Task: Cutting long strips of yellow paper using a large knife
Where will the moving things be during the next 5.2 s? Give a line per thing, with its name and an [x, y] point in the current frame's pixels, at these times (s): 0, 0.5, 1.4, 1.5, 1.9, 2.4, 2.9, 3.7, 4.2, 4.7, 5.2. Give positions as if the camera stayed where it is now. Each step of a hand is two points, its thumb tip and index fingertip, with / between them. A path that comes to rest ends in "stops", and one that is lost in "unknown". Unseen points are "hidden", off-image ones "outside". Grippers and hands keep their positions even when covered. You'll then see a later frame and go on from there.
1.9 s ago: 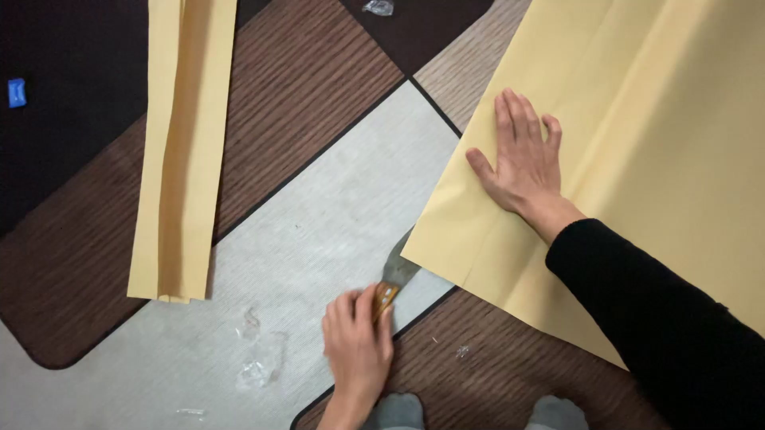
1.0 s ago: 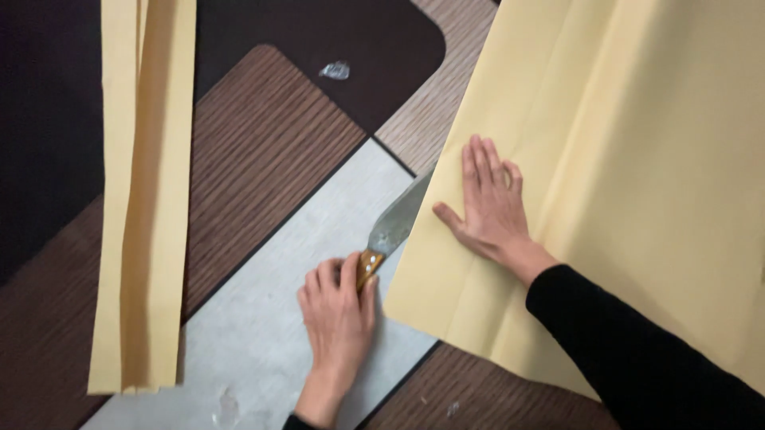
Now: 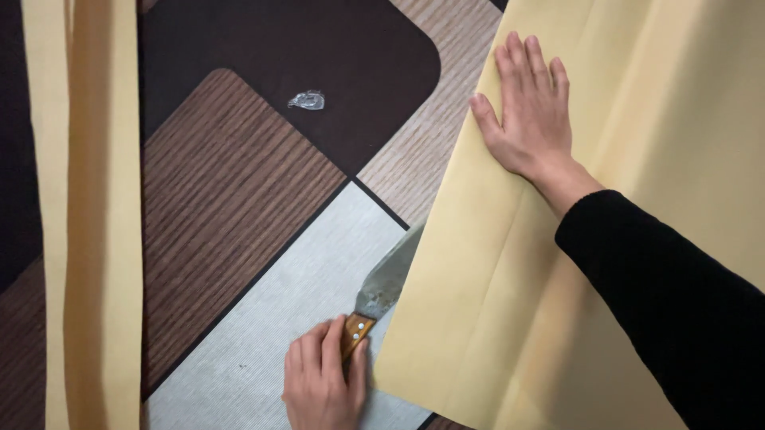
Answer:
large knife with wooden handle: [373, 302] [388, 277] [429, 143] [435, 123] [460, 40] outside [296, 260] [299, 250] stops
long yellow paper strip: hidden hidden hidden hidden hidden [478, 164] [478, 164] [467, 161] [454, 187] [429, 175] [170, 178]
left hand: [362, 338]/[341, 315] [377, 313]/[359, 289] [422, 177]/[400, 158] [427, 162]/[407, 139] [451, 81]/[431, 57] outside [292, 293]/[266, 283] [418, 289]/[387, 268] [409, 276]/[379, 259] [363, 240]/[364, 238] [136, 263]/[139, 255]
right hand: [476, 96]/[500, 45] [480, 93]/[500, 45] [477, 98]/[510, 46] [475, 101]/[511, 46] [468, 108]/[505, 51] [466, 102]/[504, 51] [473, 99]/[489, 96] [456, 360]/[453, 295] [457, 364]/[455, 296] [455, 361]/[463, 289] [461, 363]/[465, 293]

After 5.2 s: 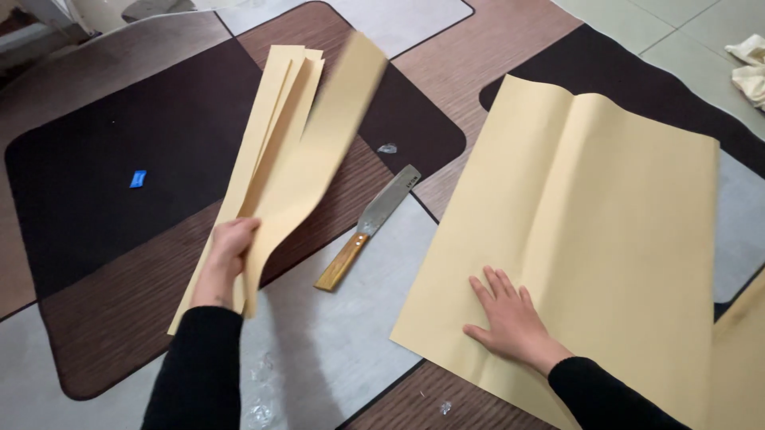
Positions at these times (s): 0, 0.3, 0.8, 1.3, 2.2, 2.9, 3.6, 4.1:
large yellow paper sheet: [574, 245] [574, 245] [574, 245] [559, 217] [566, 229] [552, 232] [573, 240] [572, 247]
long yellow paper strip: [305, 173] [269, 183] [261, 182] stops
left hand: [261, 222]/[261, 221] [219, 246]/[224, 244] [359, 232]/[344, 217] [424, 281]/[417, 265] [432, 324]/[452, 306] [412, 335]/[402, 300] [436, 346]/[441, 307] [433, 346]/[452, 315]
right hand: [465, 327]/[473, 278] [468, 330]/[475, 279] [462, 326]/[470, 279] [460, 312]/[467, 262] [462, 304]/[467, 310] [454, 319]/[457, 283] [474, 302]/[484, 305] [487, 308]/[498, 311]

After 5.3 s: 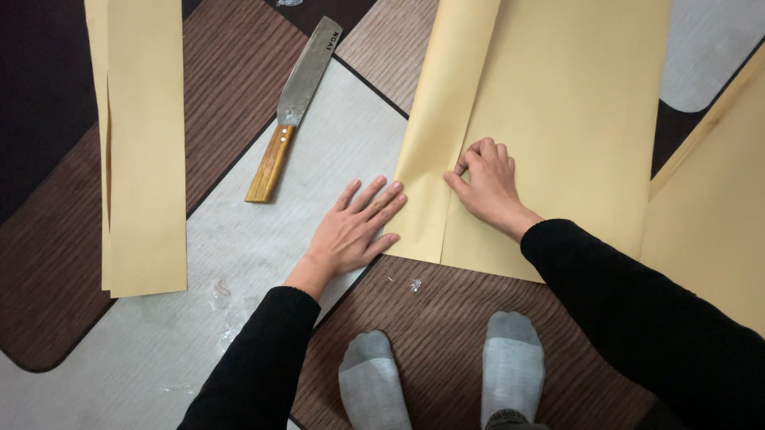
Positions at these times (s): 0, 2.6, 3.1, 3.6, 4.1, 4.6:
large yellow paper sheet: [535, 84] [564, 86] [544, 52] [542, 65] [545, 73] [534, 75]
right hand: [447, 178]/[460, 178] outside [425, 39]/[439, 0] [417, 151]/[425, 103] [420, 109]/[428, 79] [418, 101]/[428, 62]

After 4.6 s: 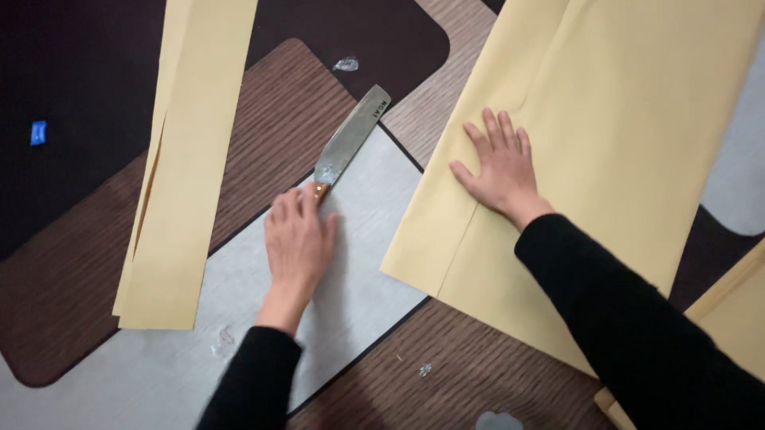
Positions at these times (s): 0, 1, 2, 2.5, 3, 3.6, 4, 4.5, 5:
large knife with wooden handle: [327, 172] [406, 331] [386, 293] [378, 303] [382, 297] [365, 310] [372, 284] [387, 220] [396, 173]
left hand: [340, 224]/[317, 202] [400, 360]/[386, 337] [387, 321]/[368, 304] [379, 335]/[359, 314] [381, 327]/[363, 305] [368, 337]/[347, 315] [370, 310]/[354, 287] [380, 246]/[369, 223] [422, 207]/[419, 193]
right hand: [453, 166]/[468, 129] [458, 141]/[463, 135] [450, 153]/[467, 133] [448, 155]/[467, 134] [449, 156]/[468, 134] [448, 158]/[469, 132] [448, 156]/[478, 116] [449, 158]/[485, 114] [462, 137]/[483, 119]

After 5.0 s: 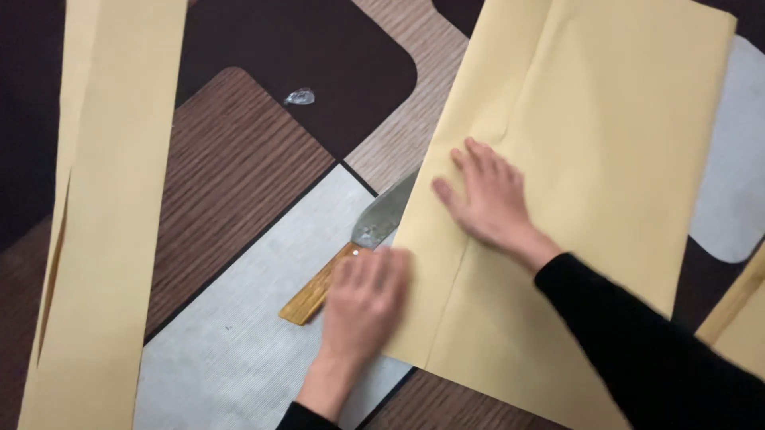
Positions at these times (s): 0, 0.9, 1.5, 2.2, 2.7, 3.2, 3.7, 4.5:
large knife with wooden handle: [368, 233] [387, 225] [390, 208] [420, 108] [442, 37] outside [339, 164] hidden
long yellow paper strip: hidden hidden hidden hidden hidden [451, 180] [451, 180] [390, 107]
left hand: [402, 271]/[396, 254] [378, 257]/[364, 234] [382, 238]/[367, 214] [413, 140]/[398, 115] [434, 71]/[421, 46] [430, 31]/[417, 10] [336, 191]/[314, 174] [336, 174]/[334, 180]
right hand: [439, 180]/[459, 154] [469, 78]/[482, 42] [473, 75]/[483, 41] [467, 81]/[494, 40] [460, 83]/[490, 44] [461, 82]/[487, 48] [468, 95]/[477, 85] [450, 236]/[465, 209]

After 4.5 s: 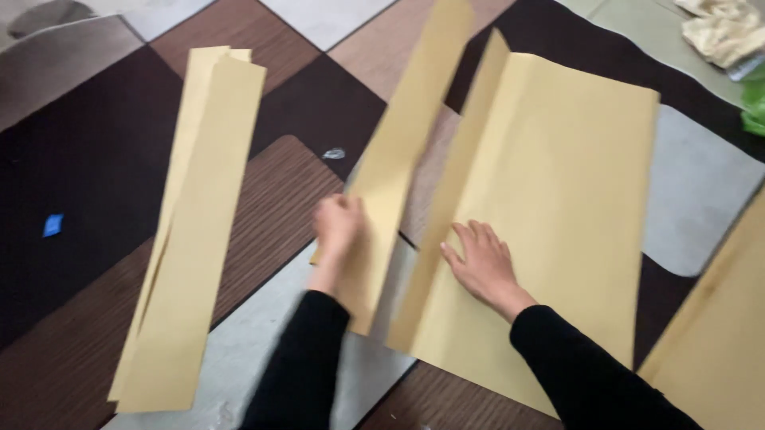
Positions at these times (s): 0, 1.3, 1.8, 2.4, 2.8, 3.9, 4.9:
large yellow paper sheet: [544, 221] [519, 219] [522, 209] [518, 220] [519, 225] [525, 220] [533, 230]
long yellow paper strip: [397, 155] [194, 212] stops
left hand: [354, 201]/[353, 207] [343, 267]/[350, 246] [429, 311]/[437, 278] [419, 338]/[430, 299] [420, 342]/[432, 304] [422, 345]/[431, 309] [418, 324]/[430, 306]
right hand: [442, 244]/[455, 226] [455, 250]/[459, 241] [457, 273]/[476, 241] [452, 294]/[468, 252] [455, 294]/[473, 251] [417, 320]/[415, 285] [450, 143]/[457, 123]

